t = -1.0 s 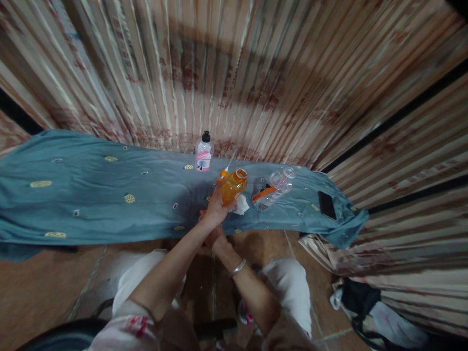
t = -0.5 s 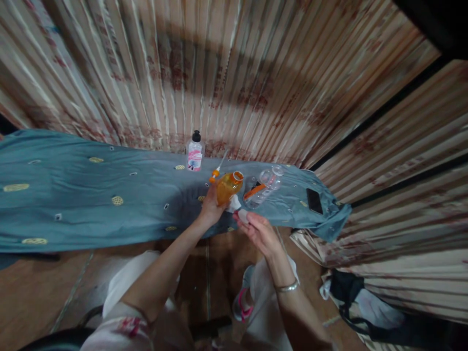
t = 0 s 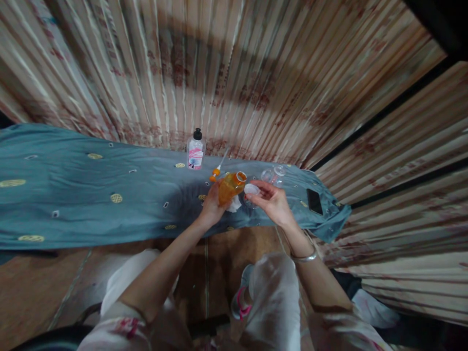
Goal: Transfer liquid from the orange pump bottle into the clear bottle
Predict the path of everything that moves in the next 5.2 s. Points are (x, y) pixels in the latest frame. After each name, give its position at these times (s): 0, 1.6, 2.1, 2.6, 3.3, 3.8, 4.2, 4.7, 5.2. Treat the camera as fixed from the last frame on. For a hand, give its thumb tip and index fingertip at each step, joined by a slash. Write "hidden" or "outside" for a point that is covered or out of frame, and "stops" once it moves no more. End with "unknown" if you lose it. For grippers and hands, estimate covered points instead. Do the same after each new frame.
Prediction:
orange translucent bottle: (230, 189) (223, 183) (221, 183) (220, 183) (221, 184) (220, 184) (220, 184) (205, 176) (195, 179)
round white cap: (252, 189) hidden (189, 207) stops
crumpled white tissue: (235, 205) (235, 205) (235, 205) (235, 205) (235, 205) (235, 205) (235, 205) (222, 197) (226, 189)
left hand: (231, 201)/(224, 181) (229, 197)/(221, 178) (228, 197)/(210, 170) (229, 197)/(215, 174) (227, 200)/(213, 175) (226, 199)/(215, 176) (227, 198)/(212, 175) (214, 186)/(201, 172) (206, 190)/(193, 175)

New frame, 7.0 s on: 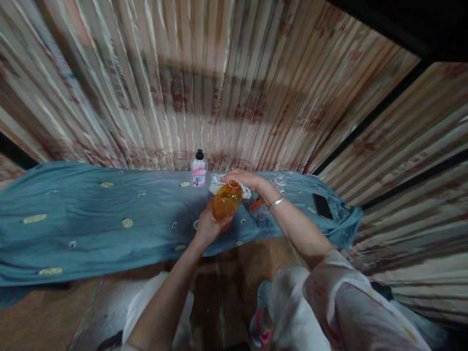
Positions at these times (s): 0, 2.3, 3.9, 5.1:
orange translucent bottle: (226, 201) (221, 199) (208, 196) (225, 198)
orange pump head with tube: hidden hidden (221, 187) (340, 230)
crumpled white tissue: (219, 183) hidden (243, 222) (243, 222)
left hand: (232, 216)/(222, 199) (228, 211)/(216, 195) (218, 205)/(203, 191) (229, 212)/(220, 196)

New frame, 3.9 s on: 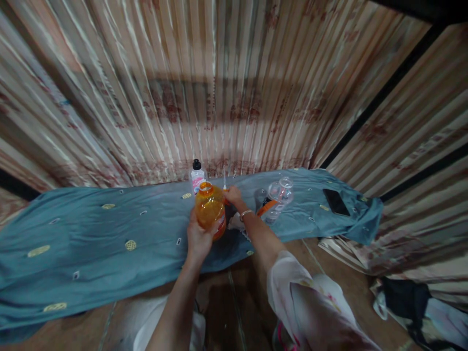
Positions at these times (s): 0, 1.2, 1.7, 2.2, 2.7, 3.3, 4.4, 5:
orange translucent bottle: (210, 209) (228, 209) (235, 210) (238, 212) (238, 213) (232, 211) (230, 212) (228, 212)
orange pump head with tube: (224, 194) (368, 242) (298, 211) (251, 189) (239, 193) (238, 183) (238, 183) (234, 184)
left hand: (221, 218)/(204, 204) (234, 223)/(223, 207) (240, 225)/(229, 208) (242, 227)/(231, 208) (242, 227)/(231, 209) (238, 225)/(227, 208) stops
right hand: (220, 188)/(223, 184) (357, 251)/(342, 226) unknown

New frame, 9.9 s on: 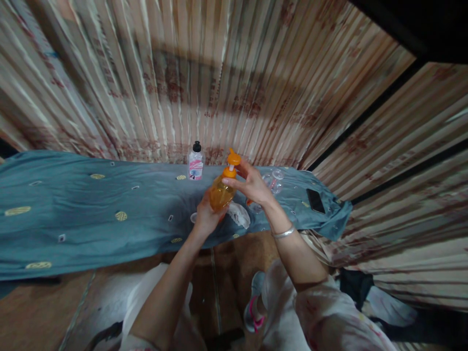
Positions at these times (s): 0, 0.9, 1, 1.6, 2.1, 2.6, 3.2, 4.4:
orange pump head with tube: (232, 164) (233, 164) (232, 164) (233, 165) (233, 163) (231, 163) (226, 159) (225, 154)
right hand: (222, 181)/(224, 163) (220, 177)/(228, 169) (219, 180)/(228, 167) (221, 177)/(227, 170) (219, 175)/(225, 173) (217, 173)/(225, 170) (210, 176)/(225, 166) (219, 171)/(215, 165)

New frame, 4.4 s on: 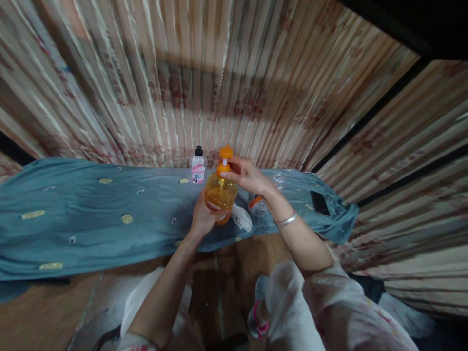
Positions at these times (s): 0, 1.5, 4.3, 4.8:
orange translucent bottle: (221, 194) (243, 164) (245, 166) (247, 166)
orange pump head with tube: (225, 159) (252, 140) (253, 142) (255, 143)
left hand: (228, 209)/(213, 189) (241, 169)/(240, 158) (247, 165)/(241, 151) (250, 166)/(245, 157)
right hand: (219, 175)/(216, 169) (245, 152)/(248, 149) (247, 152)/(249, 151) (249, 152)/(254, 152)

